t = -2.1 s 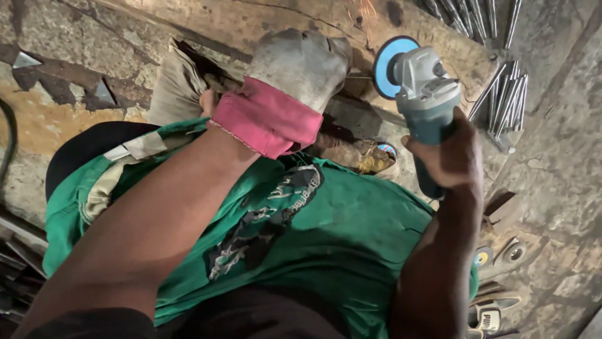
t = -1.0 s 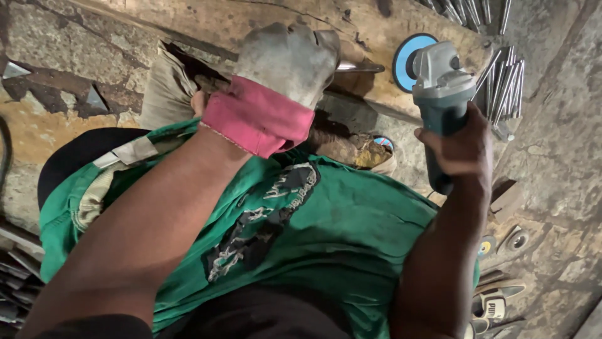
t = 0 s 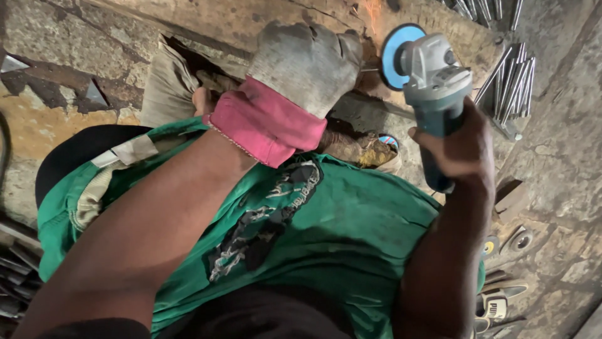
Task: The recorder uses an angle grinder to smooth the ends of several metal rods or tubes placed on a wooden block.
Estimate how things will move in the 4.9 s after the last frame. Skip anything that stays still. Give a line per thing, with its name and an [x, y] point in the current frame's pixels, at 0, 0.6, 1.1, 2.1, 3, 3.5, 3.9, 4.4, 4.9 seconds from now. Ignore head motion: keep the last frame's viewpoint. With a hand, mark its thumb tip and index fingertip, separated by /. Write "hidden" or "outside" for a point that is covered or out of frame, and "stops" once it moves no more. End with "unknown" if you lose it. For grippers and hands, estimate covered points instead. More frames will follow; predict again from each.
teal and silver angle grinder with blue disc: [437, 96] [460, 99] [449, 99] [447, 97] [424, 98] [422, 99] [433, 97] [441, 100] [430, 100]
tapered shiny metal rod: [366, 70] [365, 66] [364, 66] [365, 68] [353, 69] stops
left hand: [321, 78]/[328, 50] [315, 76]/[319, 57] [327, 78]/[324, 59] [327, 76]/[323, 54] [323, 79]/[326, 71] [318, 85]/[320, 69] stops
right hand: [416, 135]/[438, 104] [431, 133]/[463, 107] [424, 136]/[456, 102] [424, 135]/[454, 106] [406, 137]/[432, 104] [404, 135]/[430, 100] [410, 132]/[438, 101] [420, 137]/[447, 107] [411, 139]/[437, 103]

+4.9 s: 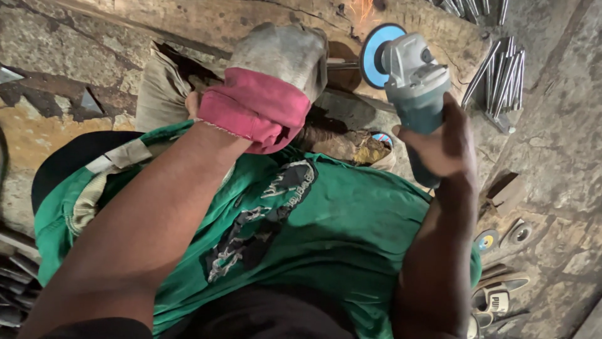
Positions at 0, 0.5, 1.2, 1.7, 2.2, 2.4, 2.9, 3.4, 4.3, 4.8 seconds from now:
teal and silver angle grinder with blue disc: [417, 94] [419, 88] [411, 99] [435, 94] [422, 95] [408, 94] [414, 95] [419, 91] [409, 96] [429, 95]
left hand: [310, 74]/[307, 68] [311, 72]/[311, 66] [313, 62]/[313, 50] [303, 72]/[301, 73] [312, 84]/[312, 61] [309, 84]/[312, 62] [308, 80]/[309, 56] [308, 84]/[307, 57] [308, 77]/[311, 46] [311, 80]/[311, 53]
right hand: [400, 133]/[424, 97] [399, 124]/[420, 88] [395, 137]/[424, 101] [415, 129]/[443, 103] [404, 132]/[433, 99] [393, 133]/[421, 96] [397, 132]/[439, 93] [400, 127]/[427, 96] [392, 132]/[428, 95] [408, 127]/[438, 98]

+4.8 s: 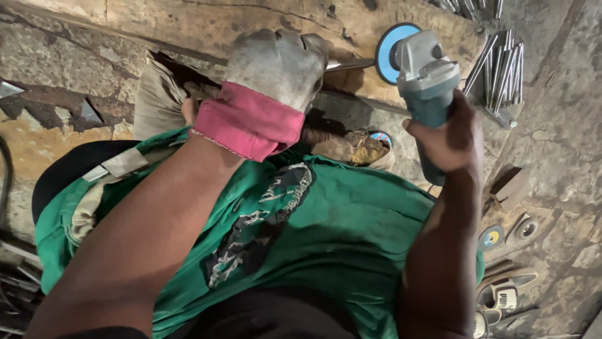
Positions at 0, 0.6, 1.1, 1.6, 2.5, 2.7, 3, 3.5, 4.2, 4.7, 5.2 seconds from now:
teal and silver angle grinder with blue disc: [428, 89] [422, 94] [404, 90] [394, 98] [423, 95] [415, 96] [400, 93] [427, 87] [400, 92] [405, 93] [414, 91]
tapered shiny metal rod: [343, 65] [337, 66] [333, 63] [325, 63] [341, 70] [340, 70] [334, 70] [340, 68] [332, 67] stops
left hand: [305, 80]/[304, 52] [299, 77]/[296, 58] [300, 73]/[300, 59] [296, 72]/[296, 66] [304, 82]/[301, 69] [301, 85]/[302, 65] [305, 82]/[307, 53] [307, 74]/[301, 61] [307, 78]/[306, 62] [301, 78]/[298, 65] [301, 70]/[300, 61]
right hand: [407, 123]/[437, 93] [405, 131]/[433, 98] [387, 128]/[415, 95] [381, 134]/[401, 97] [405, 133]/[434, 100] [399, 133]/[448, 93] [389, 137]/[414, 100] [408, 124]/[438, 94] [387, 133]/[422, 93] [390, 131]/[419, 93] [393, 123]/[424, 91]

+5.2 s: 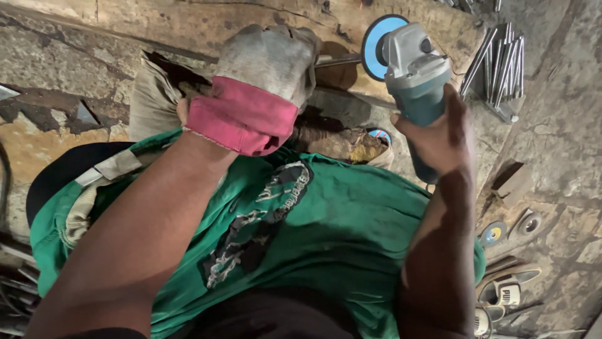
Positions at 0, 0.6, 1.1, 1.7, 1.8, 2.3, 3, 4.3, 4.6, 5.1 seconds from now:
teal and silver angle grinder with blue disc: [418, 85] [421, 86] [405, 91] [406, 96] [417, 96] [405, 97] [427, 94] [422, 94] [407, 97] [429, 91]
left hand: [300, 65]/[299, 55] [299, 70]/[299, 60] [297, 76]/[299, 62] [301, 72]/[299, 60] [296, 77]/[293, 65] [302, 72]/[298, 66] [299, 73]/[295, 65] [296, 68]/[296, 56] [302, 69]/[300, 63] [302, 80]/[299, 57]
right hand: [396, 117]/[428, 84] [401, 118]/[451, 82] [388, 130]/[417, 96] [392, 138]/[415, 102] [397, 134]/[438, 93] [391, 138]/[417, 104] [408, 133]/[440, 99] [405, 133]/[431, 97] [394, 137]/[416, 99] [411, 130]/[437, 96]

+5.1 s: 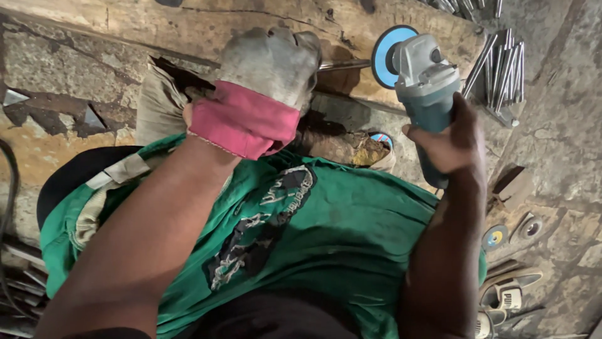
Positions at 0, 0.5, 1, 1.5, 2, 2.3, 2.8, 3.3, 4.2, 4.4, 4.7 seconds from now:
teal and silver angle grinder with blue disc: [427, 94] [399, 97] [411, 94] [410, 95] [400, 87] [400, 98] [413, 96] [414, 100] [432, 98] [423, 96] [414, 104]
left hand: [302, 83]/[299, 61] [303, 84]/[305, 58] [298, 79]/[297, 59] [304, 76]/[298, 67] [299, 77]/[297, 69] [297, 76]/[296, 68] [299, 75]/[298, 67] [298, 79]/[295, 75] [297, 79]/[294, 69] [297, 84]/[293, 72] [300, 74]/[298, 68]
right hand: [409, 132]/[435, 98] [385, 133]/[413, 97] [395, 128]/[423, 95] [392, 134]/[417, 99] [384, 126]/[409, 95] [385, 135]/[422, 96] [397, 134]/[433, 101] [398, 136]/[426, 102] [414, 134]/[442, 104] [408, 134]/[432, 103] [400, 143]/[423, 107]

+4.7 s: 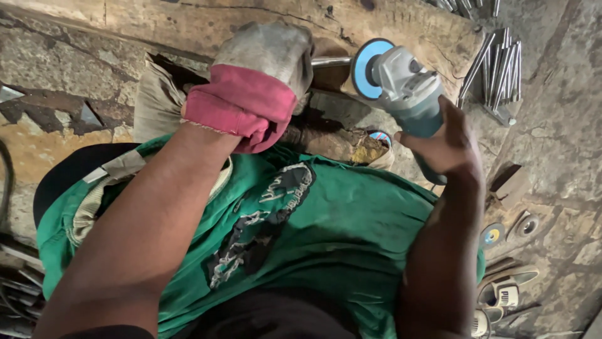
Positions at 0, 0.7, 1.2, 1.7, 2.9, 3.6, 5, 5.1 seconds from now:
teal and silver angle grinder with blue disc: [413, 99] [422, 92] [396, 93] [404, 93] [427, 95] [396, 90] [406, 95] [414, 95]
left hand: [298, 69]/[295, 63] [298, 76]/[295, 48] [300, 74]/[298, 50] [296, 77]/[292, 52] [291, 81]/[289, 73] [296, 77]/[302, 55] [287, 80]/[285, 63] [290, 78]/[288, 65]
right hand: [399, 138]/[422, 102] [406, 130]/[429, 96] [383, 131]/[402, 98] [389, 129]/[413, 96] [408, 131]/[433, 99] [384, 130]/[404, 97] [390, 135]/[423, 99] [395, 130]/[440, 92]

